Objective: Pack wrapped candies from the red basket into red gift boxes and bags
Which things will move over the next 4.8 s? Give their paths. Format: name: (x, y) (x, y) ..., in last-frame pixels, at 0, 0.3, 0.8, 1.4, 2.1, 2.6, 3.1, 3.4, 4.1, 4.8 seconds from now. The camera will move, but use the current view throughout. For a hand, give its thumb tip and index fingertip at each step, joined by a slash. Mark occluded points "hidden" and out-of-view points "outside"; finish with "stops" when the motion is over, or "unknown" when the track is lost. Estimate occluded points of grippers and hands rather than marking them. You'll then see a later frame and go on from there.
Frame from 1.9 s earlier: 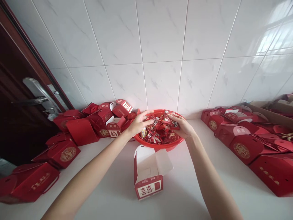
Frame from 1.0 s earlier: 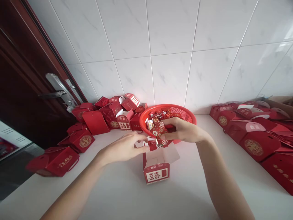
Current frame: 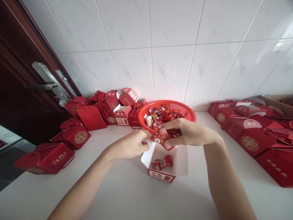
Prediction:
small red gift box with white label: (163, 164) (163, 166) (162, 168) (160, 167) (160, 164) (163, 162) (163, 160) (163, 161) (167, 166) (169, 166)
handful of red wrapped candies: (164, 137) (164, 153) (159, 167) (159, 167) (159, 167) (159, 167) (159, 167) hidden hidden hidden
left hand: (149, 146)/(161, 143) (149, 147)/(159, 149) (147, 148)/(159, 145) (146, 147)/(158, 144) (147, 140)/(158, 138) (160, 159)/(162, 152) (155, 169)/(158, 158) (153, 163)/(157, 161) (164, 162)/(156, 155) (168, 163)/(169, 153)
right hand: (167, 146)/(168, 146) (167, 161)/(166, 156) (159, 138)/(165, 133) (158, 140)/(155, 142) (176, 141)/(176, 140) (174, 138)/(175, 140) (179, 154)/(174, 145) (166, 145)/(173, 149) (172, 151)/(169, 153) (173, 158)/(169, 158)

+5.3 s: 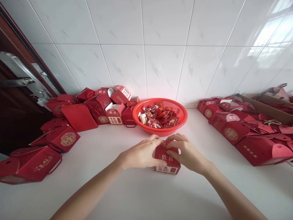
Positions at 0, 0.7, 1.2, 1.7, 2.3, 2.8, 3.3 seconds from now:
small red gift box with white label: (167, 158) (168, 159) (171, 156) (172, 156) (172, 156) (172, 156) (175, 155)
left hand: (168, 165)/(167, 148) (167, 170)/(169, 149) (170, 167)/(172, 138) (170, 168)/(172, 141) (170, 167)/(172, 142) (170, 167)/(173, 137) (171, 169)/(173, 140)
right hand: (169, 149)/(166, 153) (170, 152)/(171, 153) (174, 151)/(173, 150) (175, 147)/(173, 150) (176, 145)/(175, 151) (175, 147)/(173, 151) (178, 148)/(174, 149)

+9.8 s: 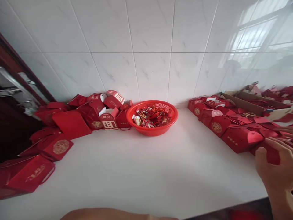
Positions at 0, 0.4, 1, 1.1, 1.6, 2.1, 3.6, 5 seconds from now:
small red gift box with white label: (272, 153) (256, 150) stops
small red gift box with white label: (114, 100) (114, 100) (113, 100) (114, 100) (120, 86) (164, 145) (162, 153) (147, 154)
right hand: (264, 146)/(266, 136) (166, 149)/(160, 148) (163, 158)/(156, 159) (163, 158)/(156, 158) (162, 155)/(157, 155) (176, 135)/(168, 136) (160, 160)/(161, 131) (163, 146)/(157, 142)

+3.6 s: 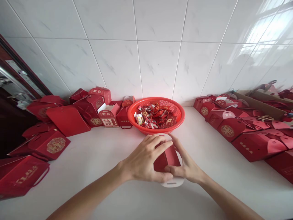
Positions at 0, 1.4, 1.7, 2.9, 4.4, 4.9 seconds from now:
small red gift box with white label: (168, 161) (150, 160) (153, 155) stops
left hand: (170, 176)/(175, 145) (151, 177)/(146, 144) (158, 172)/(146, 139) (155, 134)/(159, 125) (156, 110)/(158, 106) (160, 114)/(161, 114)
right hand: (165, 169)/(167, 134) (168, 152)/(161, 146) (173, 143)/(164, 139) (177, 144)/(171, 144) (172, 151)/(169, 149) (173, 151)/(169, 149)

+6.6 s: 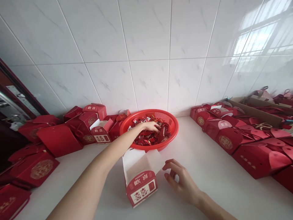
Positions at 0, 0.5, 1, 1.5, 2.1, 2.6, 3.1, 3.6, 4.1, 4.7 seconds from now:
bunch of red and gold wrapped candies: hidden hidden hidden hidden (158, 134) (156, 128) (156, 127) (154, 126) (152, 124) (152, 123)
left hand: (157, 133)/(161, 130) (160, 132)/(165, 127) (159, 122)/(158, 124) (165, 136)/(168, 129) (166, 139)/(168, 131) (159, 124)/(160, 121) (158, 124)/(158, 122) (158, 121)/(157, 120) (156, 115)/(156, 117) (149, 125)/(150, 126)
right hand: (167, 174)/(162, 173) (167, 174)/(163, 174) (168, 175)/(163, 174) (167, 175)/(163, 175) (167, 175)/(163, 176) (167, 175)/(163, 176) (167, 175)/(163, 176) (167, 175)/(163, 177) (169, 171)/(165, 173) (155, 118)/(159, 121)

